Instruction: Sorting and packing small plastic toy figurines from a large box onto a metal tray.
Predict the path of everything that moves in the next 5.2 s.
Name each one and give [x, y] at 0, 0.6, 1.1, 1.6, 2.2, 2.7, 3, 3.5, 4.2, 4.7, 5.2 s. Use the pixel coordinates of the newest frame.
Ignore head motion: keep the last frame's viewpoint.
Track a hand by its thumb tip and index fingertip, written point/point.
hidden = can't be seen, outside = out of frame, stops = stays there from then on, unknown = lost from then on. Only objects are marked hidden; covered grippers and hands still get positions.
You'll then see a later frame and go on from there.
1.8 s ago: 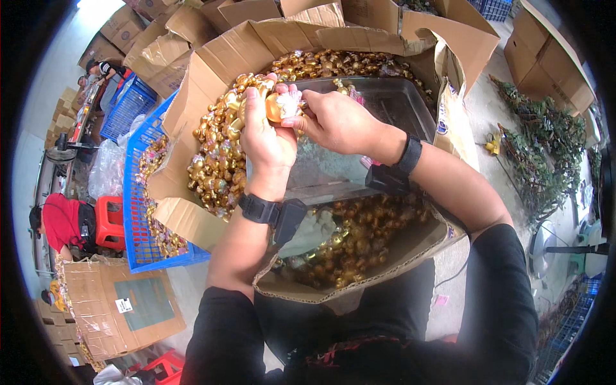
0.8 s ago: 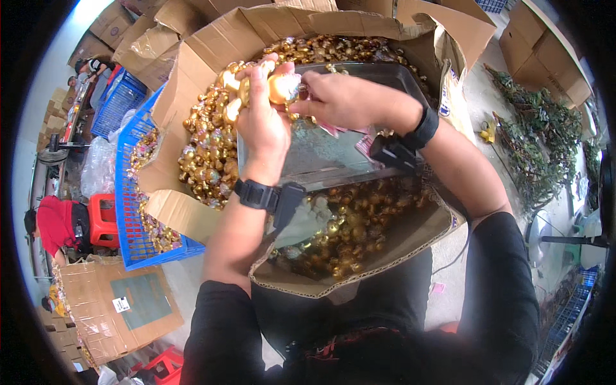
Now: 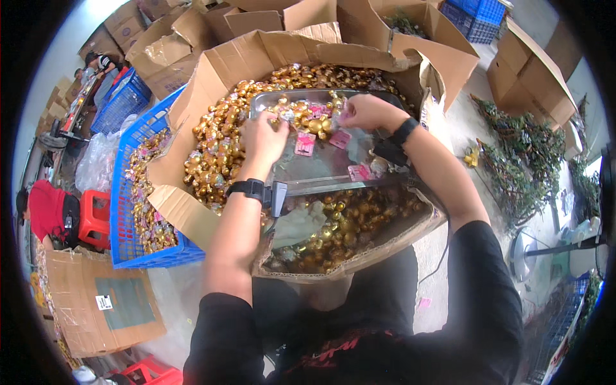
gold toy figurine: hidden hidden hidden hidden hidden hidden hidden hidden [237, 120] [298, 130] [294, 136]
pink paper tag: hidden hidden hidden hidden hidden hidden hidden hidden [335, 101] [332, 122] hidden
left hand: [277, 127]/[265, 118] [227, 172]/[223, 166] [242, 171]/[236, 173] [248, 171]/[242, 175] [247, 171]/[242, 172] [246, 169]/[242, 170] [247, 169]/[242, 171] [246, 169]/[241, 170] [244, 110]/[223, 110] [311, 124]/[299, 113] [311, 131]/[303, 115]
right hand: [338, 125]/[350, 118] [325, 100]/[322, 101] [344, 127]/[338, 124] [350, 124]/[334, 116] [369, 119]/[371, 112] [337, 89]/[347, 91] [346, 106]/[362, 109] [332, 98]/[340, 110] [334, 88]/[324, 84] [315, 93]/[314, 94] [313, 99]/[304, 92]

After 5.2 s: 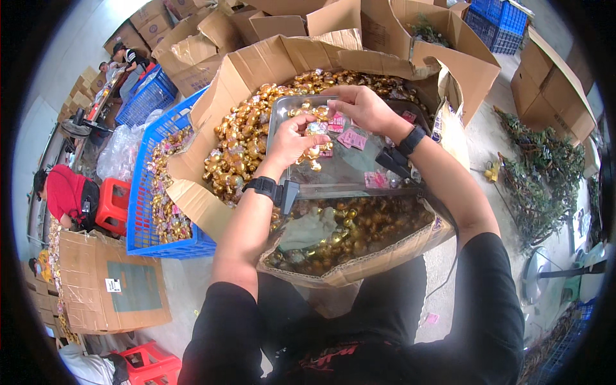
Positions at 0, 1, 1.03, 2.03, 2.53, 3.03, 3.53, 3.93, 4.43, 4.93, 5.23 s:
gold toy figurine: [314, 141] [317, 147] [317, 148] [316, 153] [324, 146] [322, 154] [296, 136] [283, 137] [345, 169] stops
gold toy figurine: hidden hidden hidden hidden hidden hidden hidden hidden hidden [242, 133] [243, 107]
pink paper tag: hidden hidden hidden [356, 154] [357, 147] [358, 141] [323, 136] [297, 134] [354, 140] stops
pink paper tag: hidden hidden hidden hidden hidden hidden hidden hidden [341, 116] [359, 111] [341, 120]
left hand: [330, 137]/[323, 121] [331, 147]/[329, 137] [331, 147]/[329, 138] [328, 155]/[328, 143] [337, 147]/[334, 136] [333, 154]/[330, 137] [299, 127]/[283, 117] [288, 125]/[277, 126] [254, 161]/[249, 158] [253, 140]/[248, 141] [229, 108]/[228, 103]
right hand: [333, 105]/[325, 98] [331, 127]/[335, 124] [331, 127]/[335, 125] [326, 131]/[325, 134] [330, 122]/[329, 124] [328, 128]/[340, 142] [358, 129]/[364, 129] [364, 133]/[365, 131] [346, 96]/[344, 95] [358, 83]/[352, 91] [334, 96]/[332, 101]

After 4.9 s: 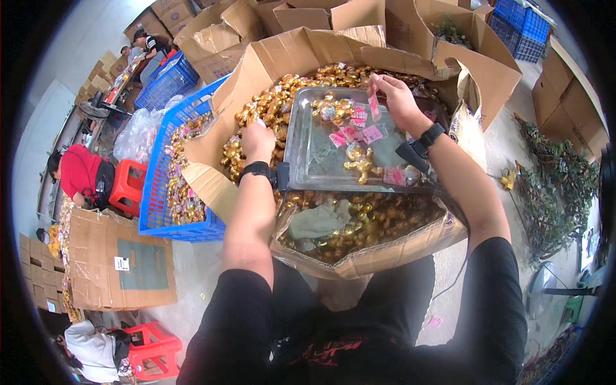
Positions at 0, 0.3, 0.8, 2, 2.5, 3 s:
gold toy figurine: [257, 123] [258, 97] [321, 117] [326, 135] [327, 139] [332, 140]
pink paper tag: [374, 106] [356, 114] [347, 133] hidden hidden hidden
left hand: [267, 130]/[262, 131] [244, 97]/[243, 93] [317, 102]/[329, 99] [331, 135]/[339, 136] [334, 141]/[334, 147] [340, 153]/[336, 154]
right hand: [374, 77]/[368, 85] [349, 89]/[348, 94] [333, 114]/[339, 113] [351, 122]/[353, 115] [358, 127]/[360, 124] [358, 137]/[359, 132]

